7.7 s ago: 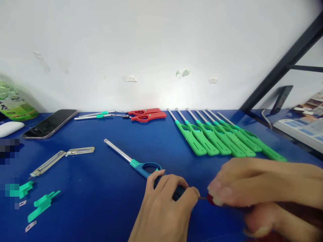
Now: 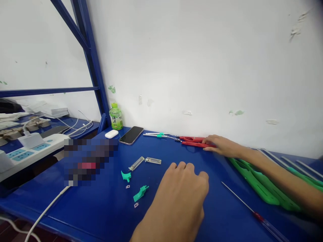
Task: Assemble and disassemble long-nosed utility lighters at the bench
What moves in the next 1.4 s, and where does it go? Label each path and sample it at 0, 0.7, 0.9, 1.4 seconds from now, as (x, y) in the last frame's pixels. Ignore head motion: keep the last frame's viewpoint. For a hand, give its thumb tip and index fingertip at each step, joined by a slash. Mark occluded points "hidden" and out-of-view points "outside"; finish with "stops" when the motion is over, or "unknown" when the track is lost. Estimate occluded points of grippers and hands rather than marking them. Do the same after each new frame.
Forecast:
red lighter casing half with green switch: (196, 143) (216, 180) (214, 185) (224, 169)
plain red lighter casing half: (196, 145) (215, 187) (213, 192) (206, 183)
left hand: (182, 189)/(198, 193) (188, 192)/(193, 183) (178, 187)/(185, 190) (178, 185)/(181, 187)
right hand: (204, 150)/(202, 145) (217, 190)/(207, 173) (215, 195)/(206, 180) (223, 173)/(216, 167)

